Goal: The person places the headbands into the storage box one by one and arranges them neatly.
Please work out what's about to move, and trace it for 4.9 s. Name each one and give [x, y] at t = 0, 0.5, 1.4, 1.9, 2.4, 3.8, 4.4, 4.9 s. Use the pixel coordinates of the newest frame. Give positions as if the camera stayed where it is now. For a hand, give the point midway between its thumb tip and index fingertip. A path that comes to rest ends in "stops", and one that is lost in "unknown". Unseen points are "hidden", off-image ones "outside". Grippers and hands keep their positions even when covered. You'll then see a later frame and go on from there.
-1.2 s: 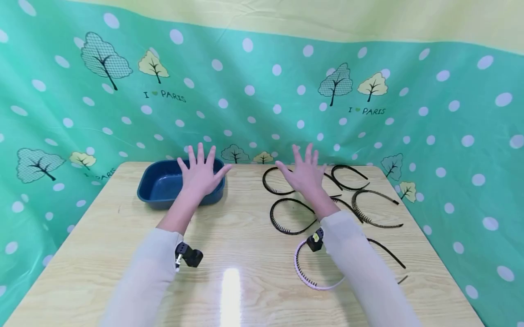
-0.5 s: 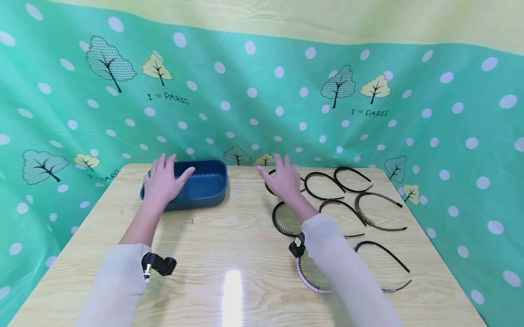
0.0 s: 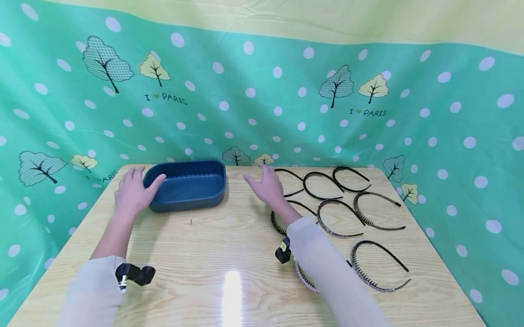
dark blue plastic storage box: [185, 185] [185, 185] [183, 186] [188, 186] [201, 185] [228, 192] stops
left hand: [147, 171] [129, 181] [138, 190] [143, 190] [157, 189] [185, 196] stops
right hand: [249, 168] [235, 177] [217, 187] [222, 189] [235, 189] [262, 201] [264, 203] [277, 203]

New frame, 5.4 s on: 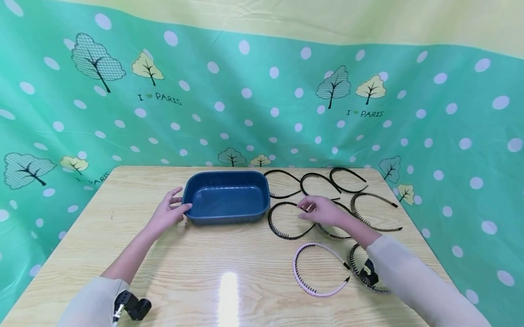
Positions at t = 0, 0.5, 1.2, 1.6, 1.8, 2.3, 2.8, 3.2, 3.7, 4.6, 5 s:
right hand: [296, 214] [320, 221] [342, 234] [353, 241] [357, 244] [358, 250] [359, 253] [360, 251] [360, 251] [363, 246] [363, 242]

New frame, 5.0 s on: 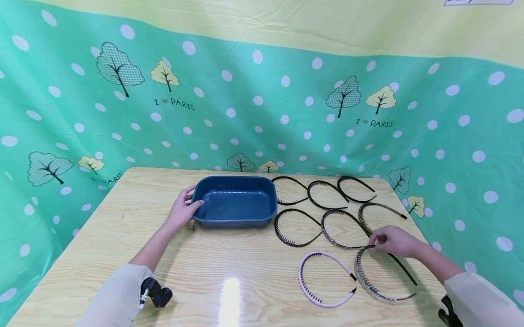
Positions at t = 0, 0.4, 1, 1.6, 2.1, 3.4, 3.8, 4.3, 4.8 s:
dark patterned toothed headband: [358, 264] [355, 260] [348, 253] [343, 244] [340, 239] [328, 229] [324, 225] [319, 221] [314, 217]
right hand: [371, 251] [368, 248] [362, 240] [360, 231] [357, 226] [349, 217] [346, 214] [341, 211] [336, 208]

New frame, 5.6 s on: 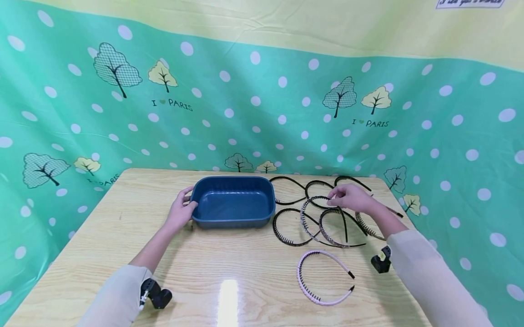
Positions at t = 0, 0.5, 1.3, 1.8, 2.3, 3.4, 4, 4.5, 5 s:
dark patterned toothed headband: [303, 210] [296, 205] [291, 199] [287, 195] [283, 191] [270, 185] [261, 179] [257, 176] [252, 174]
right hand: [327, 202] [321, 199] [316, 193] [313, 191] [310, 189] [298, 184] [289, 179] [284, 176] [279, 175]

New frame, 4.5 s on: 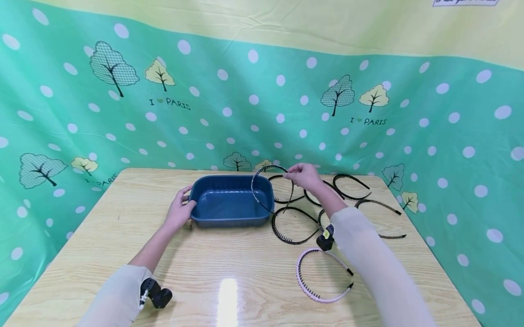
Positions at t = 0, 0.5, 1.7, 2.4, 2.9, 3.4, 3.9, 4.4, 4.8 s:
dark patterned toothed headband: [255, 174] [250, 173] [235, 168] [226, 171] [218, 173] [210, 177] [208, 179] [208, 181] [209, 184]
right hand: [283, 175] [278, 174] [263, 174] [253, 177] [246, 180] [238, 184] [235, 186] [235, 188] [235, 190]

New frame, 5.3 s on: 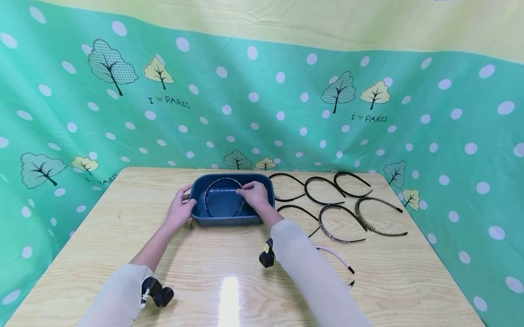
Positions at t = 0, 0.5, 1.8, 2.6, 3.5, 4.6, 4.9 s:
right hand: [236, 191] [235, 194] [234, 197] [234, 196] [236, 195] [263, 210] [274, 216]

